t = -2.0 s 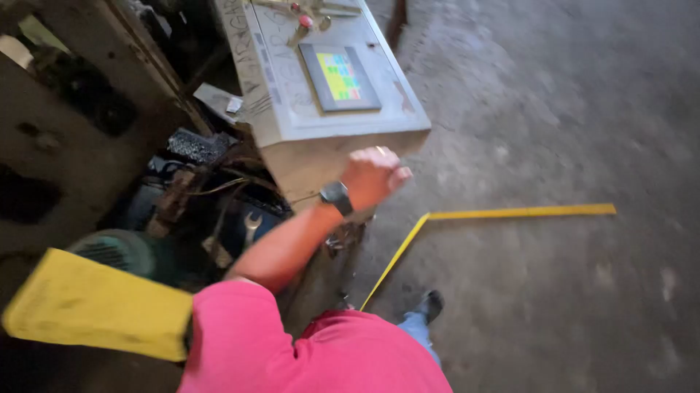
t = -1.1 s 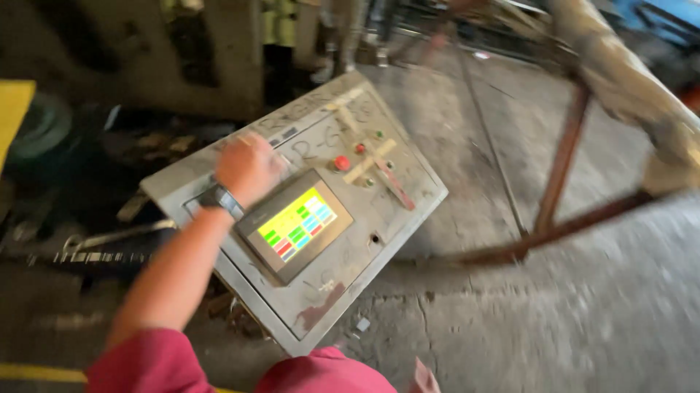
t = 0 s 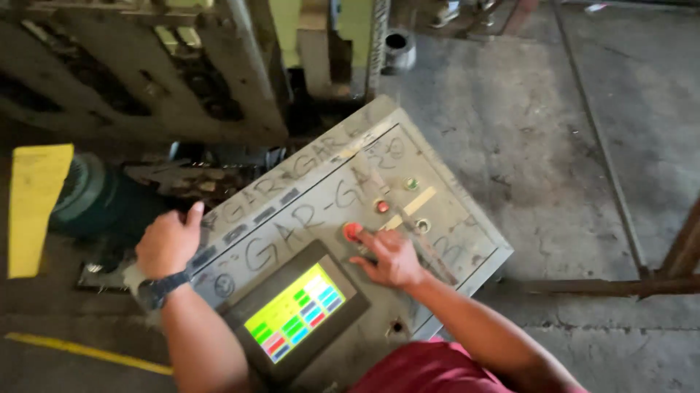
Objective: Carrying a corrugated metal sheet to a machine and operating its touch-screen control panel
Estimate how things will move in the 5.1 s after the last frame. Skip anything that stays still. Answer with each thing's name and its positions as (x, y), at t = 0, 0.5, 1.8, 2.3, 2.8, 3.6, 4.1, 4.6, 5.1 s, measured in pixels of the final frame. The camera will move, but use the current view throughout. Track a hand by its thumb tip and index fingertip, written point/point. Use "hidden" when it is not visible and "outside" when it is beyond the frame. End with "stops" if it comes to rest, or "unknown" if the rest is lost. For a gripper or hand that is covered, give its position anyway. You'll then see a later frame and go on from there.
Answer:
left hand: (197, 200)/(183, 224) (196, 197)/(184, 217) (197, 193)/(178, 207) unknown
right hand: (351, 256)/(357, 229) (350, 251)/(354, 226) (336, 306)/(344, 276) (322, 350)/(314, 305) (319, 359)/(312, 304) (317, 359)/(313, 306) (328, 342)/(336, 300) (323, 353)/(336, 307) (325, 350)/(329, 300)

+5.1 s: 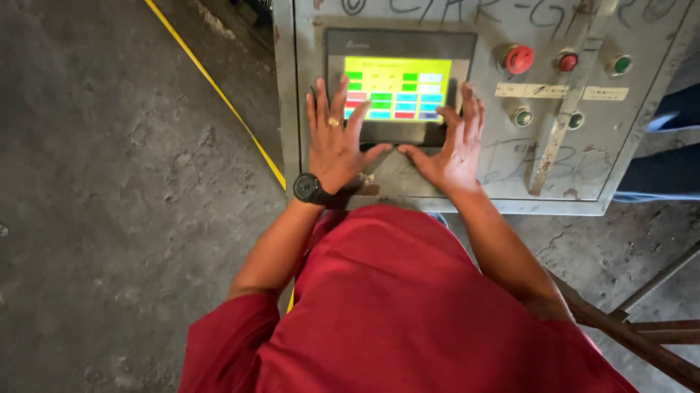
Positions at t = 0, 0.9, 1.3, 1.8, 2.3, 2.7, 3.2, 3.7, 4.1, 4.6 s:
left hand: (391, 145)/(367, 102) (396, 142)/(365, 95) (392, 142)/(348, 81) (377, 147)/(339, 70) (380, 149)/(342, 77) (381, 150)/(342, 84) (378, 149)/(344, 81) stops
right hand: (396, 148)/(438, 110) (402, 142)/(452, 99) (401, 147)/(458, 95) (402, 143)/(471, 89) (398, 147)/(455, 97) (399, 151)/(450, 127) stops

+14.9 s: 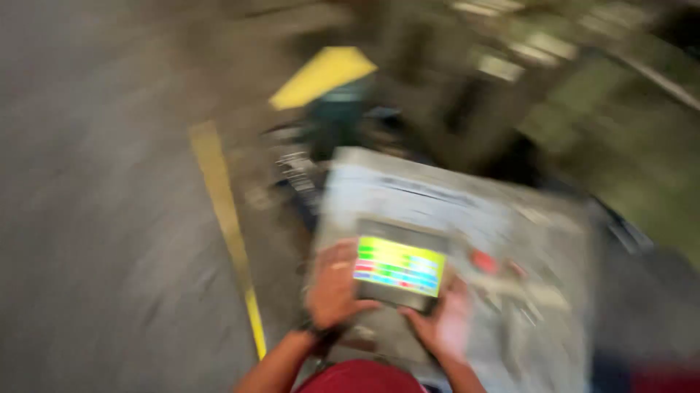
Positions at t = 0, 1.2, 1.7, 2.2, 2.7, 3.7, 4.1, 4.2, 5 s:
left hand: (382, 307)/(373, 262) (348, 286)/(320, 239) (357, 284)/(329, 238) (354, 285)/(329, 238) (354, 286)/(329, 239) (356, 290)/(331, 243) (355, 287)/(329, 242) stops
right hand: (402, 309)/(430, 277) (381, 283)/(413, 263) (376, 282)/(406, 266) stops

